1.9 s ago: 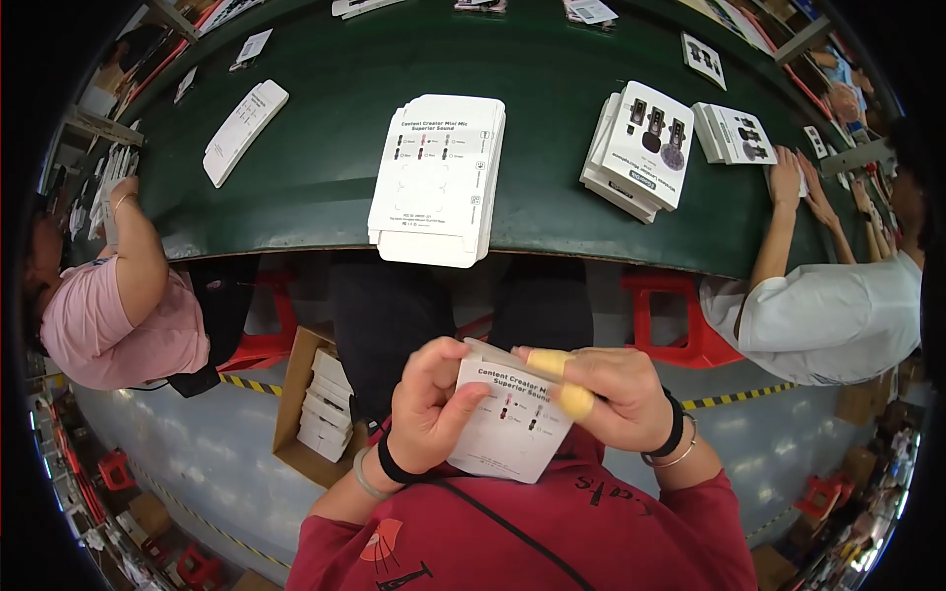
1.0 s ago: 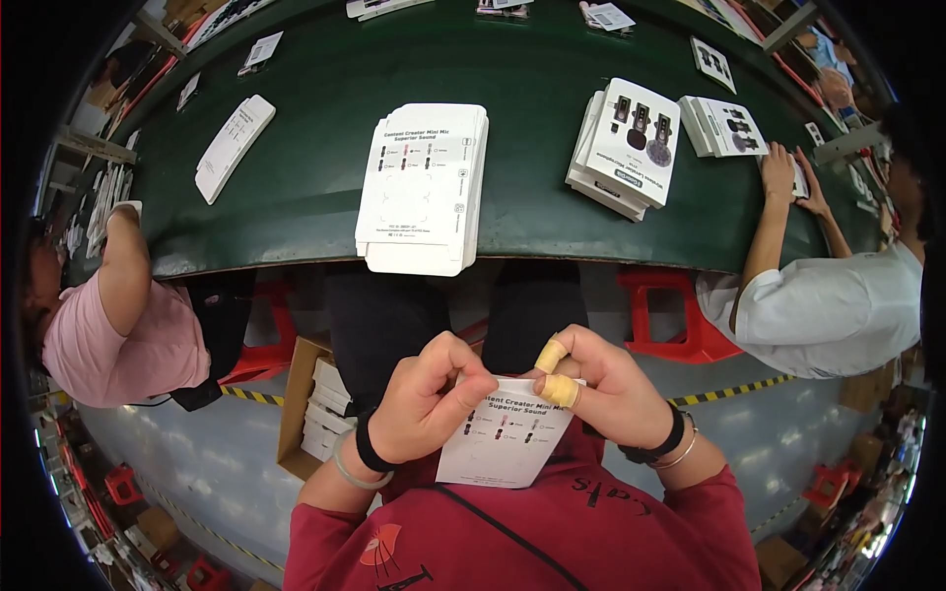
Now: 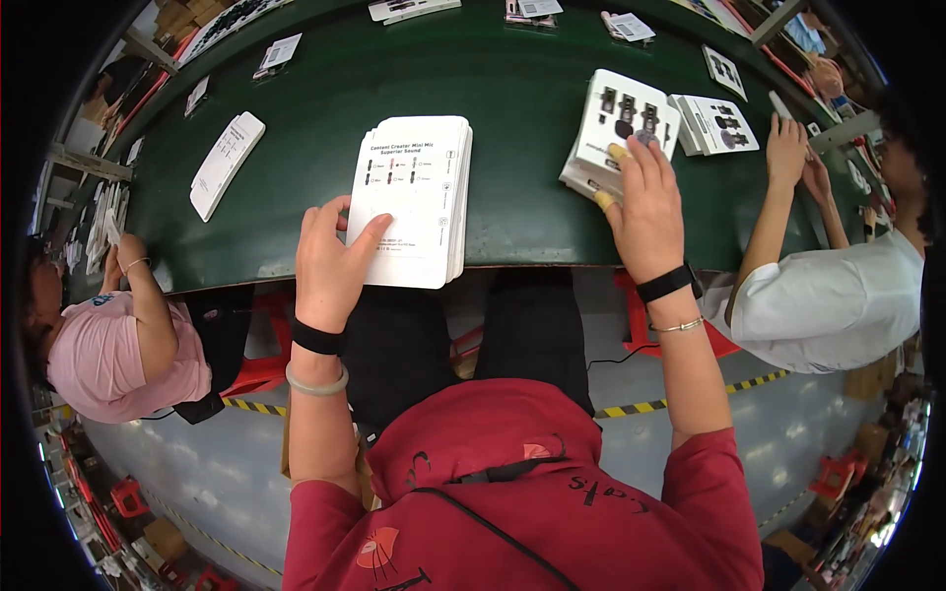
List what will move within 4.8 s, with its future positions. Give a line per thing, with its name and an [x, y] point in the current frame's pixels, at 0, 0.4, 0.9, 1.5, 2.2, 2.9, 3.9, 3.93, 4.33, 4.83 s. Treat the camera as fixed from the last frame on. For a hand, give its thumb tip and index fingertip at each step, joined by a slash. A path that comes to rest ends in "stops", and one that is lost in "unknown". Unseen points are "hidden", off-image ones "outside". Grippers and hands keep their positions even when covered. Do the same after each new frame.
white microphone box: [409, 199] [410, 198] [475, 268] [492, 402] [491, 403] [476, 425] [482, 432] [483, 431] [484, 429] [493, 432]
left hand: [383, 222]/[350, 204] [369, 209]/[354, 208] [421, 314]/[406, 310] [471, 458]/[523, 394] [458, 402]/[435, 344] [439, 400]/[427, 364] [451, 384]/[444, 381] [451, 381]/[444, 379] [460, 369]/[445, 372] [456, 374]/[445, 385]
right hand: [616, 194]/[618, 148] [620, 189]/[624, 145] [534, 271]/[552, 221] [533, 407]/[558, 382] [545, 383]/[545, 343] [514, 398]/[482, 371] [511, 388]/[518, 378] [511, 386]/[519, 376] [511, 381]/[519, 374] [540, 430]/[534, 403]

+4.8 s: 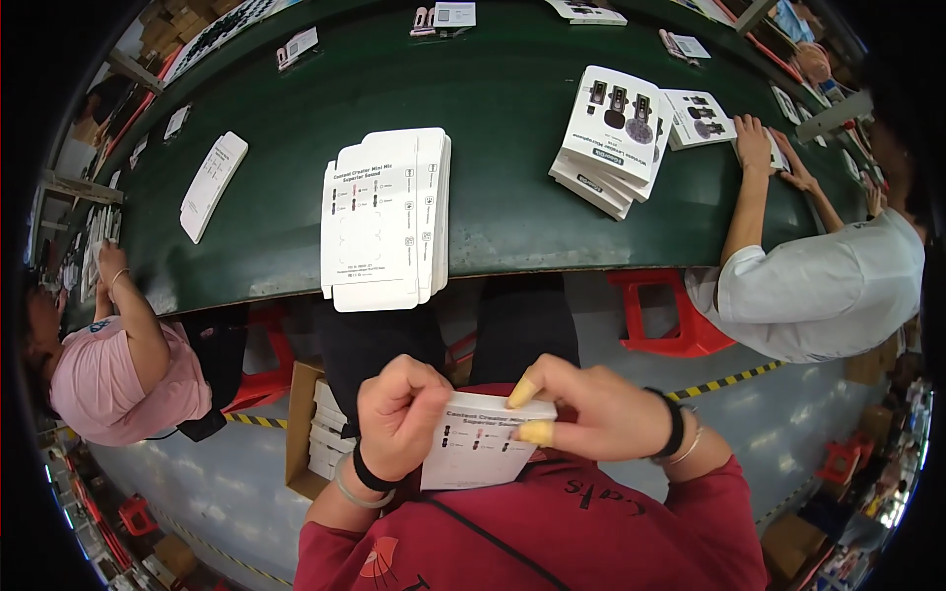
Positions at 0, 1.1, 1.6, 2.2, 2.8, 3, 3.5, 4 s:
white microphone box: [482, 440] [625, 127] stops
white microphone box: [384, 219] [497, 313] [476, 416] [477, 425] [481, 440] [475, 450] stops
left hand: [444, 384]/[434, 395] [453, 360]/[434, 356] [456, 479]/[510, 403] [450, 444]/[451, 397] [442, 431]/[426, 382] [441, 428]/[420, 382] [435, 415]/[441, 387] [444, 411]/[430, 412]
right hand: [529, 436]/[523, 409] [544, 315]/[554, 276] [513, 414]/[537, 392] [519, 430]/[524, 407] [525, 391]/[489, 370] [514, 424]/[486, 390] [510, 423]/[486, 401] [503, 425]/[515, 408]

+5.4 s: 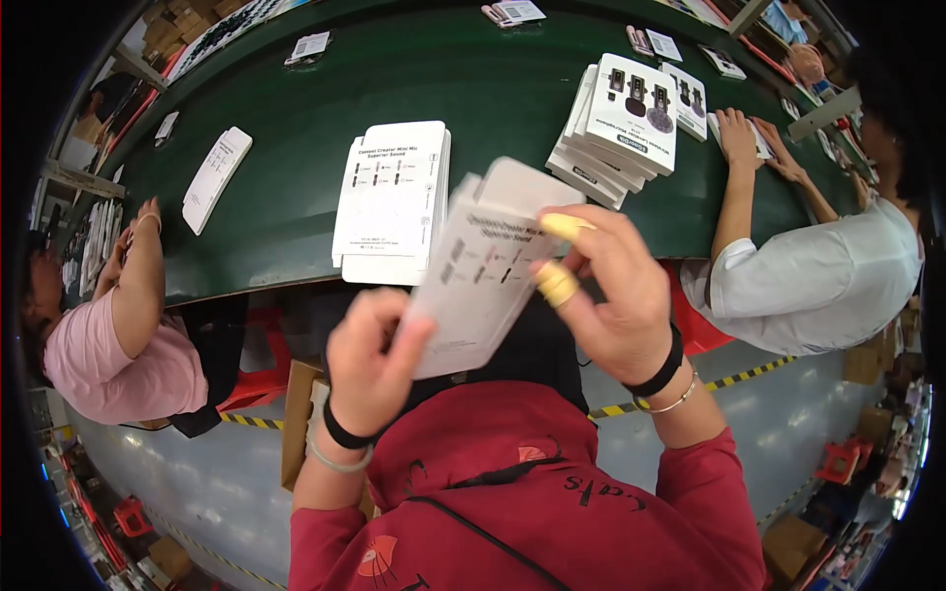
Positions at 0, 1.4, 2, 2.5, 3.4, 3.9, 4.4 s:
white microphone box: [488, 269] [466, 406] [452, 426] [449, 430] [454, 435] [552, 229] [557, 187]
left hand: [424, 316]/[409, 309] [432, 402]/[418, 353] [417, 410]/[397, 372] [413, 394]/[417, 369] [437, 406]/[419, 400] [349, 297]/[357, 291] [362, 228]/[334, 216]
right hand: [550, 271]/[556, 234] [512, 395]/[503, 357] [485, 404]/[455, 374] [477, 405]/[452, 378] [493, 431]/[494, 405] [570, 292]/[565, 261] [554, 245]/[552, 210]

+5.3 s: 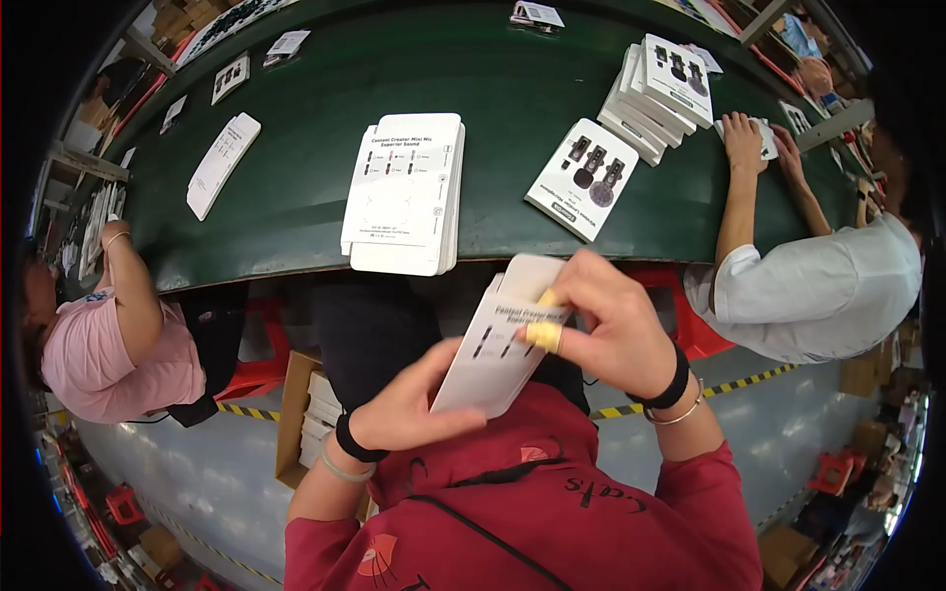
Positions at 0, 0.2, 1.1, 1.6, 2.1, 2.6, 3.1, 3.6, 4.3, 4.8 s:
white microphone box: [500, 340] [487, 391] [476, 406] [464, 423] [458, 427] [463, 423] [470, 420] [604, 178] [592, 173] [592, 173]
white microphone box: [401, 192] [401, 192] [401, 192] [401, 192] [401, 192] [401, 192] [401, 192] [401, 192] [463, 235] [482, 386]
left hand: [475, 415]/[485, 358] [477, 463]/[516, 388] [441, 403]/[425, 351] [430, 403]/[413, 358] [426, 385]/[432, 358] [438, 380]/[423, 376] [455, 390]/[432, 386] [369, 217]/[345, 188] [406, 273]/[392, 276] [468, 448]/[502, 372]
right hand: [536, 329]/[547, 301] [517, 376]/[531, 352] [529, 395]/[526, 353] [499, 397]/[472, 363] [487, 401]/[465, 372] [488, 389]/[471, 341] [487, 420]/[470, 366] [624, 236]/[622, 204] [565, 270]/[564, 236] [507, 378]/[525, 350]

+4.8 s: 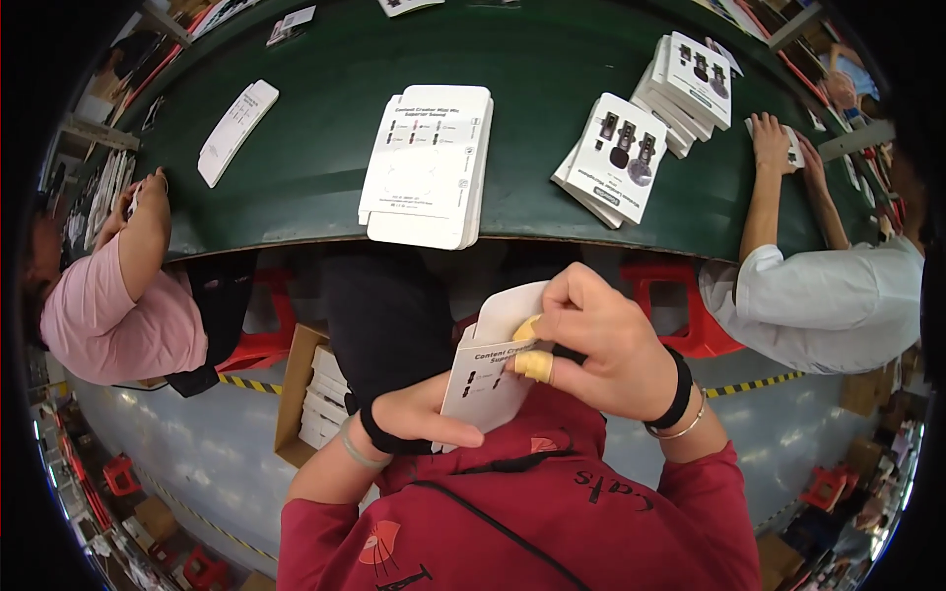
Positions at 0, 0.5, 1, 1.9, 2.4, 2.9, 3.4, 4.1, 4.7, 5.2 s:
white microphone box: [495, 369] [498, 375] [509, 388] [508, 410] [507, 410] [502, 415] [589, 255] [619, 154] stops
white microphone box: [426, 165] [426, 165] [426, 165] [426, 165] [426, 165] [426, 165] [426, 165] [509, 211] [505, 368] [498, 381]
left hand: [478, 433]/[515, 355] [480, 421]/[504, 364] [481, 377]/[464, 319] [496, 384]/[471, 320] [503, 345]/[500, 338] [499, 369]/[476, 367] [420, 230]/[410, 210] [431, 238]/[417, 226] [489, 434]/[527, 354] [480, 444]/[508, 380]
right hand: [524, 363]/[544, 335] [533, 376]/[548, 353] [574, 339]/[557, 301] [546, 388]/[521, 357] [554, 365]/[528, 347] [536, 388]/[529, 343] [668, 305]/[675, 254] [611, 239]/[622, 198] [539, 362]/[560, 336] [538, 387]/[547, 360]

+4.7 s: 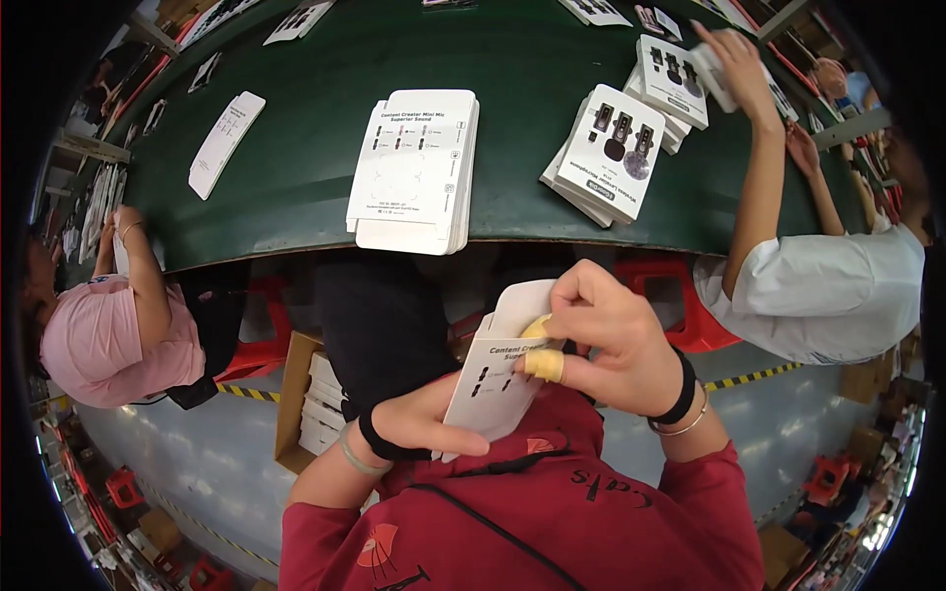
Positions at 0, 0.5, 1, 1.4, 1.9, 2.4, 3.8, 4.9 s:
white microphone box: [500, 372] [494, 386] [507, 395] [506, 401] [496, 416] [497, 421] [613, 149] [613, 149]
white microphone box: [412, 170] [412, 170] [412, 170] [412, 170] [412, 170] [412, 170] [406, 160] [486, 388]
left hand: [485, 440]/[523, 357] [477, 449]/[504, 384] [479, 393]/[464, 340] [477, 402]/[457, 339] [478, 395]/[462, 332] [487, 366]/[483, 359] [355, 178]/[352, 182] [470, 449]/[495, 390]
right hand: [534, 366]/[555, 339] [535, 391]/[543, 363] [566, 372]/[561, 324] [544, 359]/[511, 328] [530, 396]/[503, 365] [537, 388]/[511, 362] [614, 219]/[610, 184] [527, 400]/[539, 369]

